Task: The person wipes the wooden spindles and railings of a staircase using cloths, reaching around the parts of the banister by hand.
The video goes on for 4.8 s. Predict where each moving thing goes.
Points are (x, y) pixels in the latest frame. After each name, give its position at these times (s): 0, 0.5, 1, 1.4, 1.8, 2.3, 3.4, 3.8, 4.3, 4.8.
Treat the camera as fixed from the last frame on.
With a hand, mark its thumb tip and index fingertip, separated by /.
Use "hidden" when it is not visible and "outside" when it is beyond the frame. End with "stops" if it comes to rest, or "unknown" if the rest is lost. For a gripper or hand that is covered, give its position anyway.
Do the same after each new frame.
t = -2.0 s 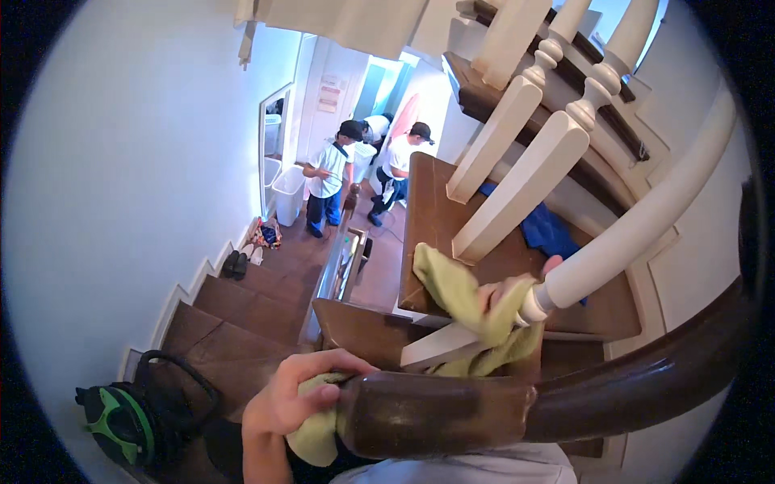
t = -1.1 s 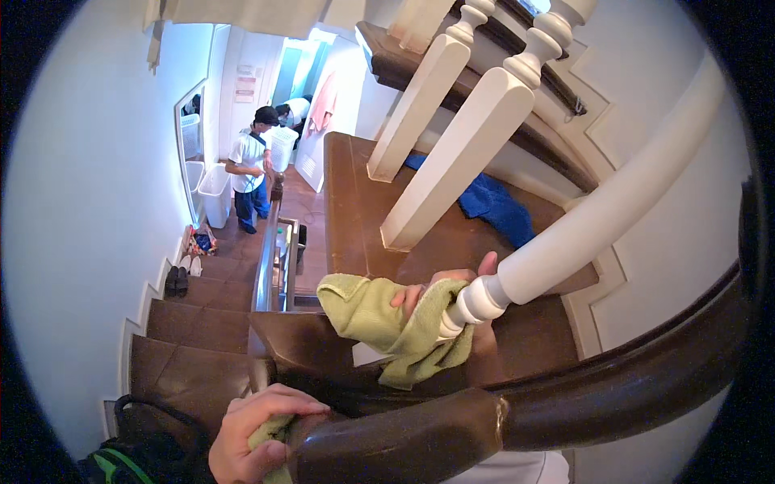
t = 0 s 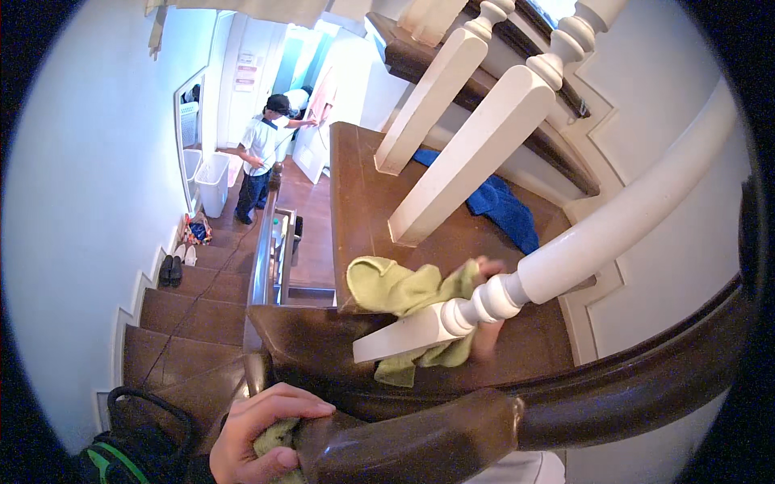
light green cloth: (274, 443) (278, 445) (283, 468) (274, 453) (274, 450) (275, 450) (253, 424) (426, 89) (409, 177) (481, 114)
light green cloth: (412, 296) (411, 285) (445, 264) (410, 259) (459, 236) (392, 248) (423, 248) (414, 244) (418, 252) (412, 252)
left hand: (303, 461)/(323, 411) (306, 461)/(325, 409) (300, 460)/(322, 406) (293, 461)/(315, 409) (303, 466)/(326, 408) (303, 453)/(320, 406) (276, 383)/(286, 359) (434, 10)/(393, 1) (408, 160)/(393, 142) (507, 108)/(487, 77)
right hand: (464, 278)/(466, 269) (412, 241)/(434, 243) (502, 191)/(505, 203) (428, 214)/(448, 227) (535, 185)/(532, 183) (403, 208)/(416, 212) (439, 244)/(434, 230) (432, 240)/(426, 225) (438, 243)/(433, 225) (418, 240)/(415, 216)

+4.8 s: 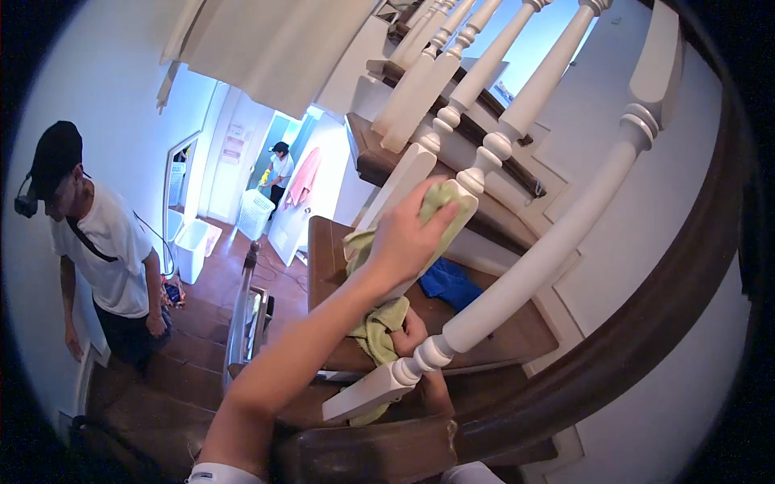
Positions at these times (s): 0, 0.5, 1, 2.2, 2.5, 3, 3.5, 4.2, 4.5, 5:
light green cloth: (434, 215) (368, 277) (552, 261) (498, 128) (461, 214) (386, 227) (353, 420) (344, 296) (313, 383) (322, 383)
light green cloth: (383, 330) (388, 337) (355, 317) (391, 339) (389, 338) (385, 339) (388, 334) (408, 332) (418, 331) (436, 329)
left hand: (454, 209)/(440, 184) (374, 263)/(360, 247) (562, 297)/(551, 252) (526, 139)/(490, 131) (452, 242)/(435, 178) (404, 191)/(376, 157) (361, 426)/(364, 395) (354, 293)/(335, 268) (332, 376)/(320, 349) (282, 374)/(311, 376)
right hand: (388, 320)/(386, 300) (394, 321)/(393, 300) (407, 360)/(405, 340) (391, 336)/(387, 317) (392, 339)/(388, 321) stops

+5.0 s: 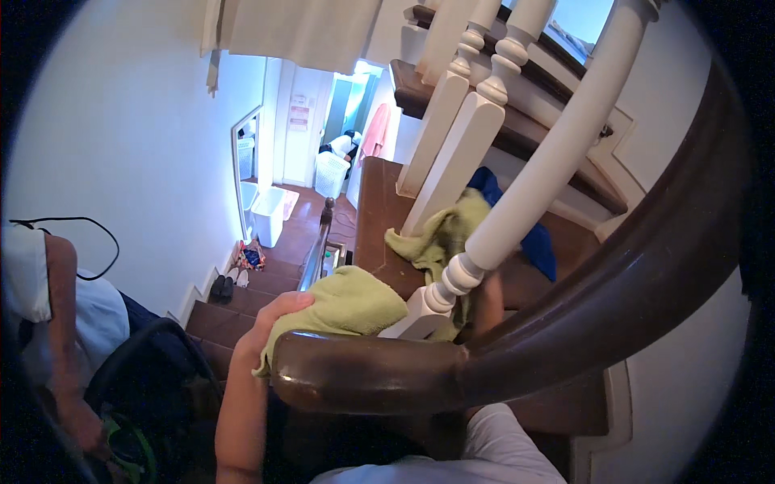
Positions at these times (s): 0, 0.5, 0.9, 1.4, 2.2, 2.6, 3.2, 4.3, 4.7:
light green cloth: (341, 305) (338, 314) (344, 253) (379, 260) (375, 259) (376, 257) (372, 261) (279, 412) (251, 233)
light green cloth: (443, 242) (452, 273) (436, 279) (470, 324) (470, 324) (470, 324) (470, 324) (533, 298) (468, 312)
blue towel: (515, 224) (515, 224) (515, 224) (490, 206) (459, 221) (463, 196) (455, 243) (513, 245) (513, 245)
left hand: (300, 292)/(333, 299) (300, 301)/(337, 308) (357, 236)/(345, 210) (384, 275)/(380, 251) (378, 271)/(368, 246) (374, 269)/(365, 246) (376, 273)/(365, 241) (228, 353)/(174, 307) (218, 342)/(193, 311)
right hand: (485, 235)/(486, 225) (470, 257)/(471, 249) (452, 279)/(459, 263) (508, 205)/(512, 193) (470, 220)/(469, 208) (417, 197)/(420, 182) (444, 268)/(433, 250) (504, 247)/(500, 233) (413, 278)/(409, 245)

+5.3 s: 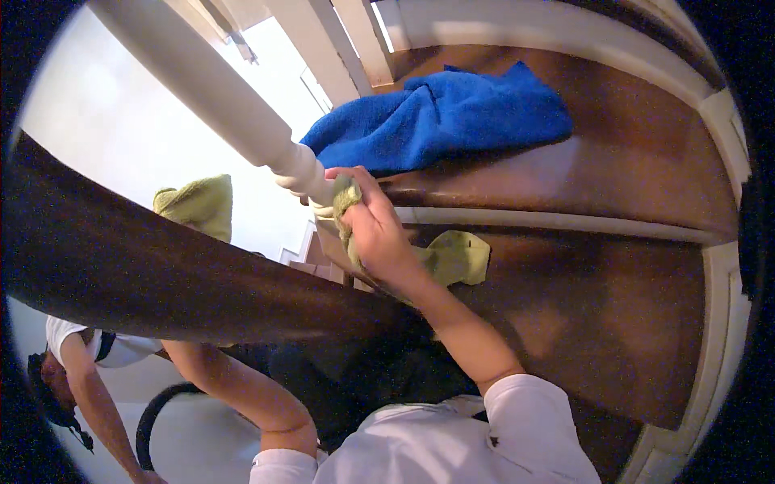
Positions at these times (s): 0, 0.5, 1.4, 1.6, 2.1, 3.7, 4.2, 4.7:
light green cloth: (200, 208) (218, 202) (205, 188) (207, 190) (213, 202) (281, 249) (275, 260) (252, 258)
light green cloth: (418, 254) (424, 253) (386, 242) (357, 236) (391, 231) (352, 226) (326, 244) (333, 260)
left hand: (199, 269)/(179, 250) (204, 200)/(196, 189) (194, 197)/(181, 177) (195, 190)/(183, 171) (201, 207)/(193, 191) (331, 228)/(331, 199) (309, 269)/(324, 255) (283, 269)/(291, 263)
right hand: (343, 204)/(331, 179) (350, 200)/(361, 164) (270, 179)/(305, 128) (315, 121)/(303, 150) (328, 148)/(313, 151) (321, 182)/(369, 147) (280, 252)/(334, 228) (355, 211)/(395, 214)

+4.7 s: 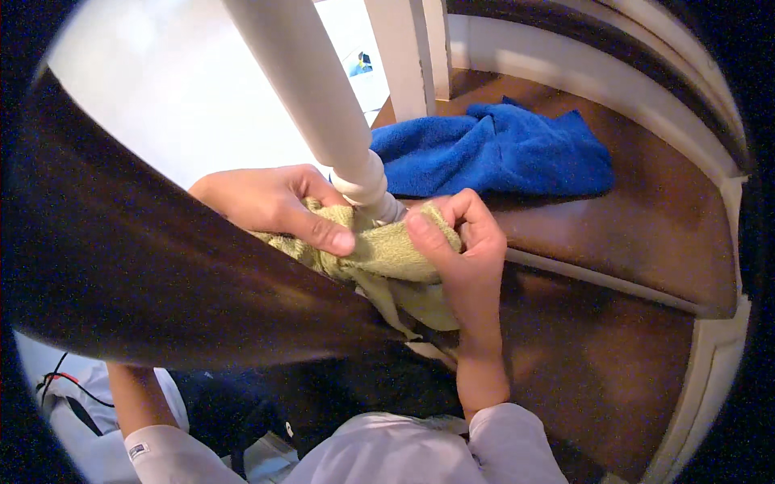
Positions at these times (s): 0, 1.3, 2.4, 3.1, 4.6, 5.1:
light green cloth: (309, 246) (283, 194) (302, 226) (316, 250) (293, 228) (297, 229)
light green cloth: (397, 260) (394, 252) (409, 233) (417, 282) (403, 225) (388, 209)
left hand: (341, 261)/(343, 256) (344, 173)/(357, 176) (344, 224)/(352, 219) (354, 243)/(357, 226) (316, 220)/(317, 217) (314, 222)/(312, 218)
right hand: (413, 220)/(445, 229) (422, 206)/(417, 218) (465, 174)/(462, 181) (409, 242)/(401, 197) (375, 177)/(378, 173) (379, 180)/(386, 174)

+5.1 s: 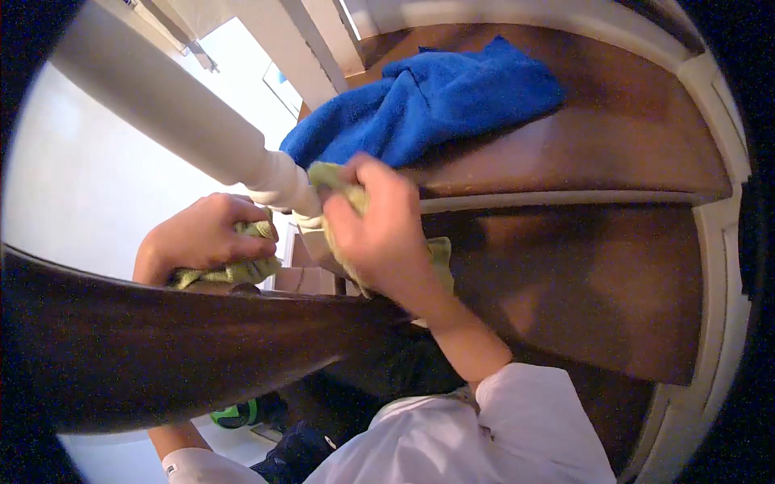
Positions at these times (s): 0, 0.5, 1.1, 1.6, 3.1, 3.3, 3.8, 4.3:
light green cloth: (248, 257) (260, 248) (276, 234) (291, 250) (269, 267) (268, 264) (271, 211) (201, 252)
light green cloth: (345, 224) (377, 241) (395, 245) (387, 250) (385, 212) (399, 242) (420, 287) (347, 166)
left hand: (265, 247)/(265, 239) (272, 242)/(269, 234) (289, 269)/(290, 261) (299, 275)/(301, 264) (280, 274)/(276, 259) (280, 269)/(273, 255) (265, 284)/(256, 267) (250, 259)/(264, 248)
right hand: (329, 190)/(338, 180) (364, 196)/(362, 177) (364, 163)/(376, 159) (376, 196)/(385, 188) (364, 239)/(355, 219) (386, 168)/(364, 154) (348, 264)/(305, 183) (337, 192)/(345, 116)

